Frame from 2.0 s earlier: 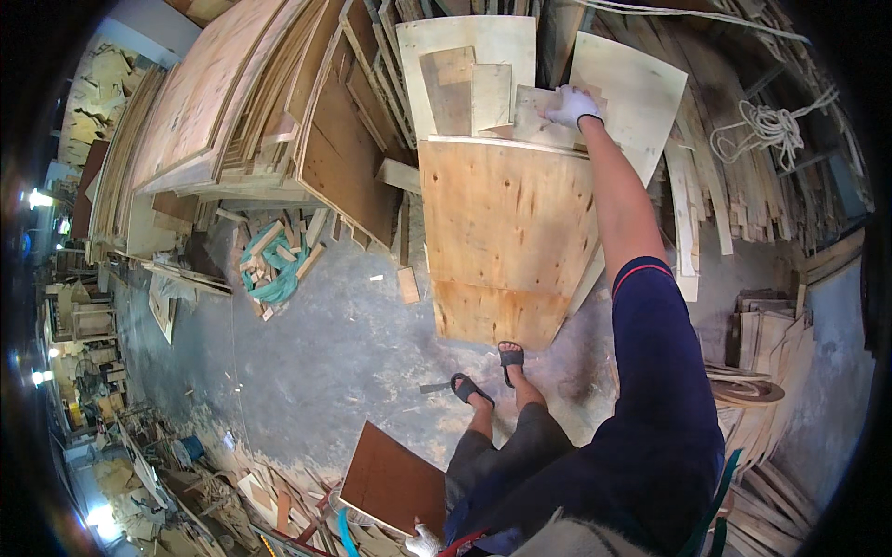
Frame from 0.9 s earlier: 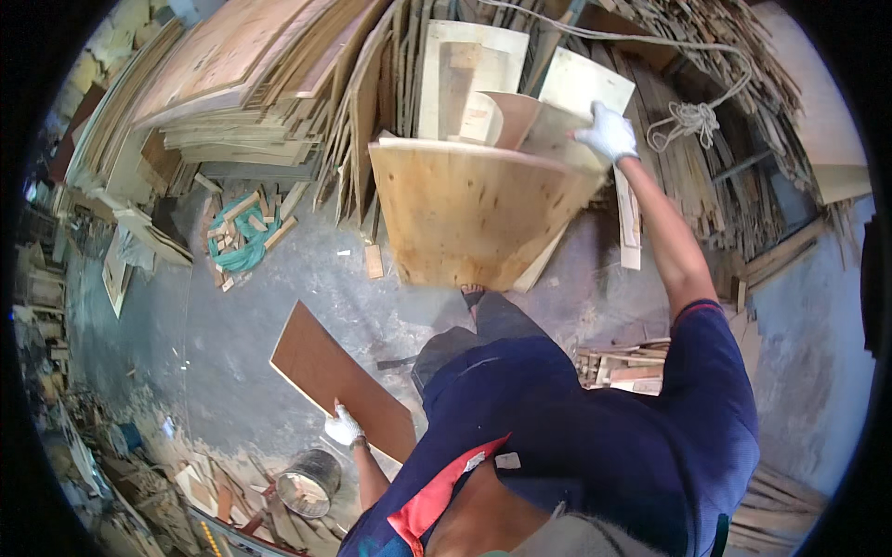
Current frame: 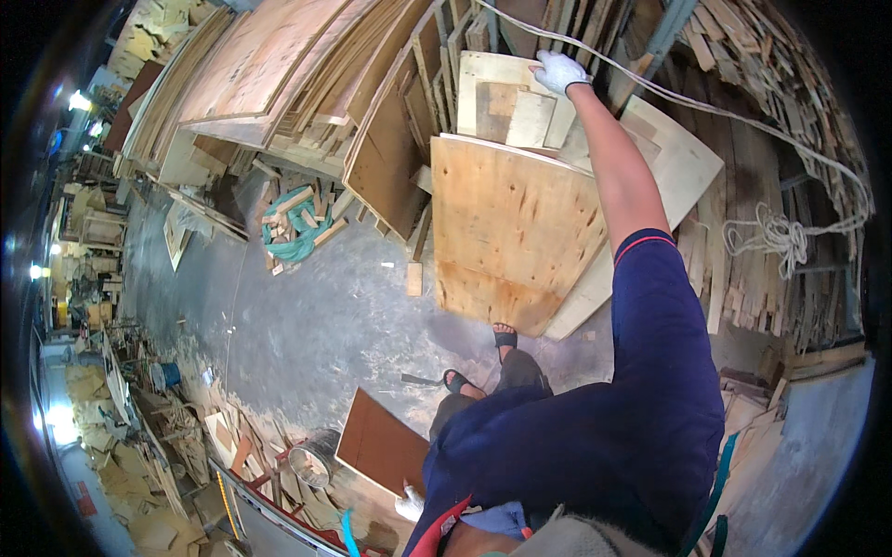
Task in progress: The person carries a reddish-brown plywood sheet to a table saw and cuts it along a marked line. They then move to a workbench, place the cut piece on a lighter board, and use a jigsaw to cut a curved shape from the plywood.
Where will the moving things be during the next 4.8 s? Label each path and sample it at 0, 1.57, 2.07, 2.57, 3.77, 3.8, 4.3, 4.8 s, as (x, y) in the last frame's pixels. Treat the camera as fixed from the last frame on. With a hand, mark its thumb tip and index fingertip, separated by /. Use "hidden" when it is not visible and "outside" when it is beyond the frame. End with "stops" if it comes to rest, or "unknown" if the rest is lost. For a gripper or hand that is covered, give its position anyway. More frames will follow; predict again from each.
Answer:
reddish-brown plywood sheet: (383, 446) (389, 465) (373, 442) (339, 442) (251, 418) (244, 413) (193, 382) (186, 367)
long pale plywood board: (505, 91) hidden hidden (169, 350) (149, 316) (147, 313) (136, 293) (130, 290)
left hand: (404, 477)/(410, 493) (404, 476)/(418, 489) (389, 459)/(400, 471) (352, 460)/(359, 464) (262, 422)/(270, 427) (252, 418)/(262, 424) (195, 388)/(203, 395) (188, 374)/(192, 377)

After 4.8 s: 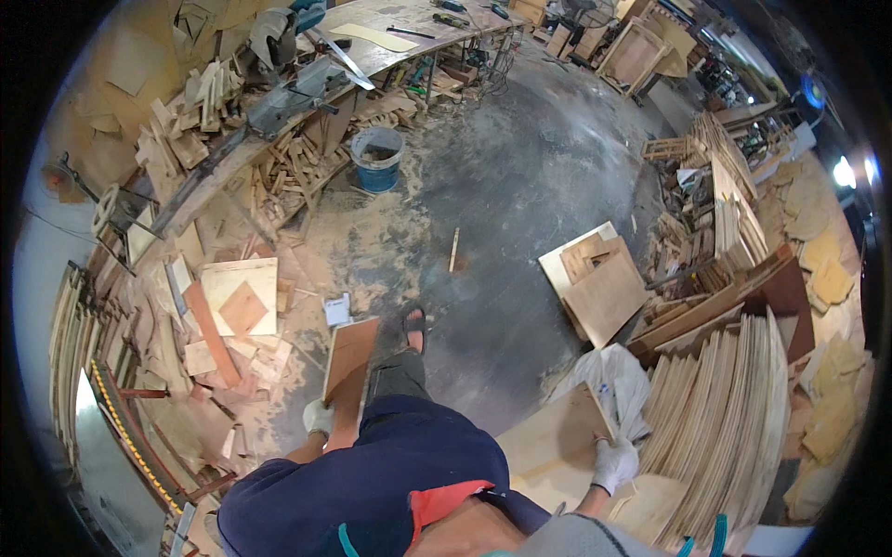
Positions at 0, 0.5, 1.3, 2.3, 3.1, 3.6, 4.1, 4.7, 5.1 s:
reddish-brown plywood sheet: (348, 379) (384, 283) (408, 187) (413, 136) (431, 122) (460, 57) (432, 42) stops
long pale plywood board: (555, 446) (597, 138) (446, 87) (399, 68) (401, 78) (343, 31) stops
yellow nail gun: (450, 21) (450, 21) (450, 21) (450, 21) (450, 21) (450, 21) (450, 21) (450, 21) (467, 14)
left hand: (332, 405)/(327, 404) (378, 290)/(368, 297) (424, 173)/(415, 182) (435, 127)/(429, 139) (460, 101)/(456, 107) (487, 7)/(482, 9) outside (478, 46)/(468, 46) (481, 32)/(472, 34)
right hand: (596, 434)/(613, 442) (687, 175)/(702, 182) (551, 112)/(539, 122) (492, 68)/(488, 72) (498, 63)/(495, 68) (492, 33)/(478, 23) (492, 34)/(492, 43) (488, 30)/(488, 30) (473, 32)/(474, 36)

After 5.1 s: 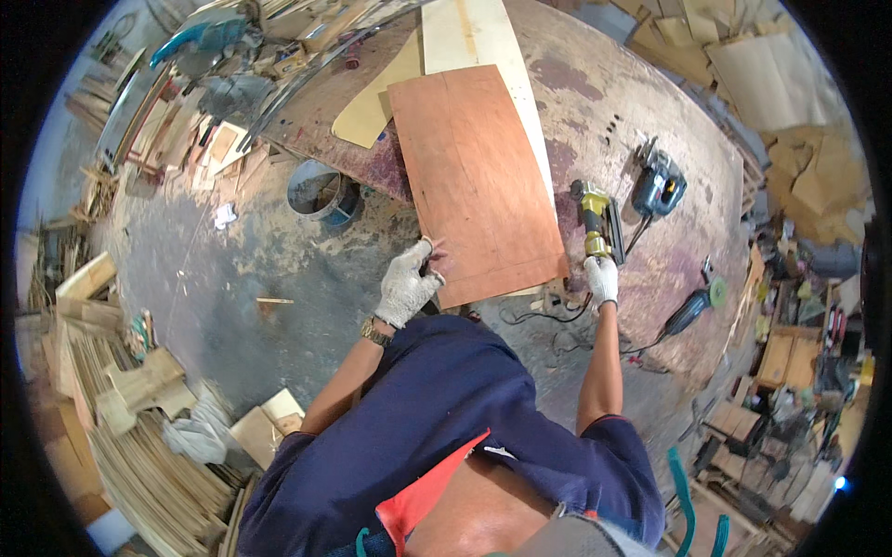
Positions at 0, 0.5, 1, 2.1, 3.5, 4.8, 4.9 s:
yellow nail gun: (598, 223) (425, 259) (273, 292) (422, 244) hidden hidden hidden
teal nail gun: hidden hidden (366, 190) (366, 190) (363, 191) (260, 275) (233, 281)
black air hose: (557, 315) (454, 359) (306, 409) (457, 317) (435, 223) (439, 320) (434, 333)
left hand: (443, 263)/(439, 244) (435, 252)/(448, 255) (303, 294)/(307, 300) (439, 265)/(438, 257) (404, 201)/(395, 186) (256, 263)/(262, 274) (227, 266)/(235, 280)
right hand: (588, 258)/(588, 265) (475, 319)/(484, 308) (320, 316)/(322, 311) (474, 141)/(474, 159) (454, 159)/(455, 170) (434, 318)/(444, 296) (429, 330)/(446, 279)

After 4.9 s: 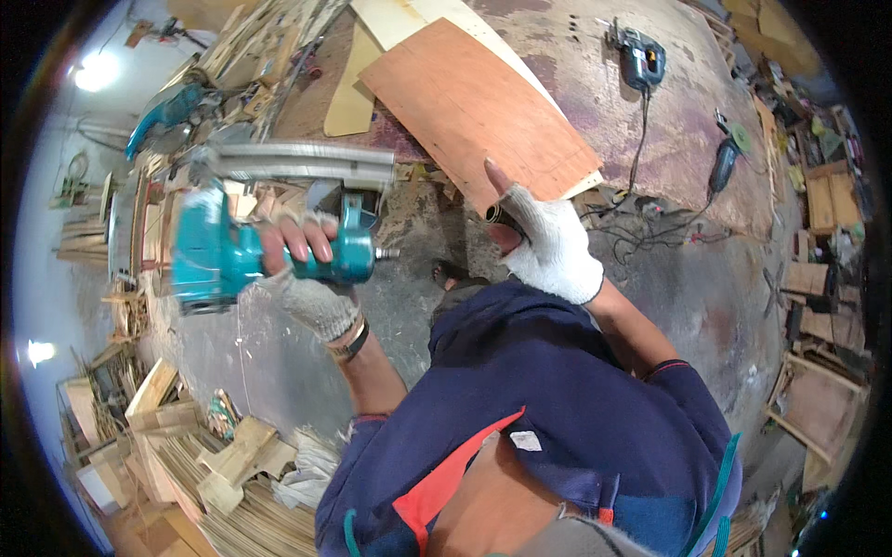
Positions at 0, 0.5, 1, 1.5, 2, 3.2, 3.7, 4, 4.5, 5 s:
reddish-brown plywood sheet: (478, 114) (478, 114) (478, 114) (478, 114) (466, 125) (373, 255) (341, 151) (344, 141) (223, 114) (223, 114)
long pale plywood board: (425, 14) (425, 14) (425, 14) (425, 14) (425, 14) (518, 129) (584, 148) (612, 143) (604, 136) (566, 128)
teal nail gun: (276, 237) (244, 260) (622, 132) (679, 162) (667, 159) (685, 109) stops
curved tan cardboard template: (353, 86) (353, 86) (353, 86) (353, 86) (353, 86) (353, 86) (353, 86) (353, 86) (306, 128) (148, 137)
black air hose: (498, 216) (570, 218) (604, 220) (624, 221) (599, 223) (646, 249) hidden hidden hidden hidden
left hand: (267, 240)/(280, 253) outside/(319, 540) (593, 195)/(572, 153) (544, 221)/(552, 243) (503, 205)/(516, 203) (291, 397)/(303, 399) (291, 223)/(297, 239) (314, 203)/(321, 218) (251, 160)/(252, 169) (138, 209)/(140, 203)
right hand: (491, 231)/(486, 168) (474, 343)/(499, 302) (543, 278)/(580, 169) (670, 197)/(683, 195) (630, 195)/(652, 182) (493, 231)/(488, 227) (529, 205)/(520, 201) (581, 195)/(560, 188) (569, 183)/(550, 180) (523, 168)/(505, 164)

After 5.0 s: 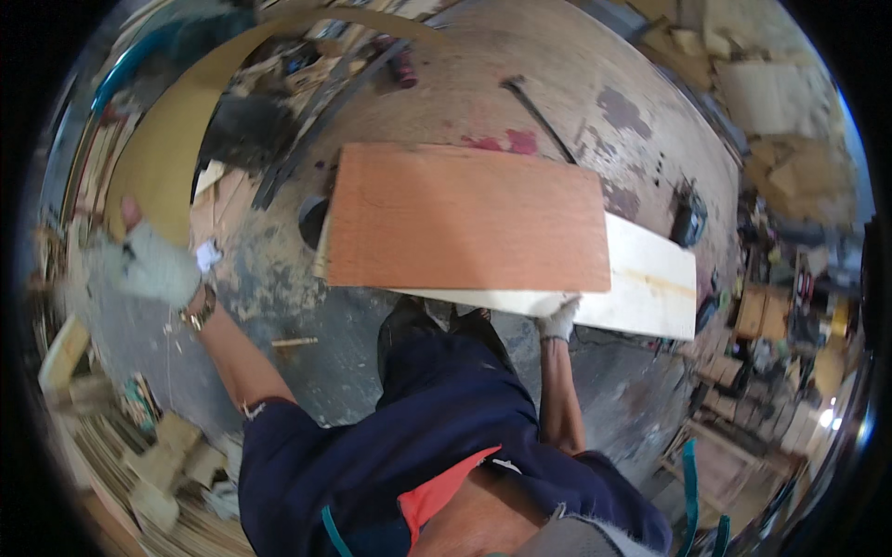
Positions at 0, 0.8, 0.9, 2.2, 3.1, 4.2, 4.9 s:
long pale plywood board: (634, 281) (620, 263) stops
curved tan cardboard template: (188, 118) (598, 484) (595, 496) (605, 544) (647, 541) outside outside
left hand: (112, 224)/(113, 203) (598, 478)/(608, 470) (602, 484)/(610, 479) (652, 515)/(649, 512) (670, 486)/(665, 484) (667, 515)/(664, 513) (660, 504)/(657, 501)
right hand: (583, 293)/(562, 275) (619, 472)/(631, 456) (612, 492)/(624, 481) outside (640, 552)/(638, 555) outside (627, 500)/(626, 497)

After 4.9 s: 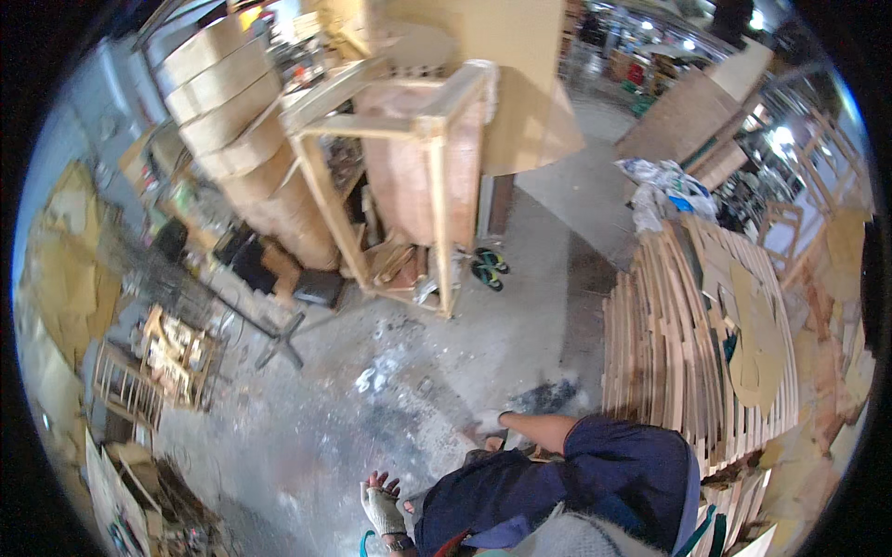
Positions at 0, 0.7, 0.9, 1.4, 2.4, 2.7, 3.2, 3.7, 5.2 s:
left hand: (368, 475)/(372, 471) outside outside outside outside outside outside outside unknown
right hand: (472, 431)/(472, 427) (350, 476)/(351, 471) (328, 485)/(330, 479) (310, 501)/(311, 493) outside outside outside outside outside

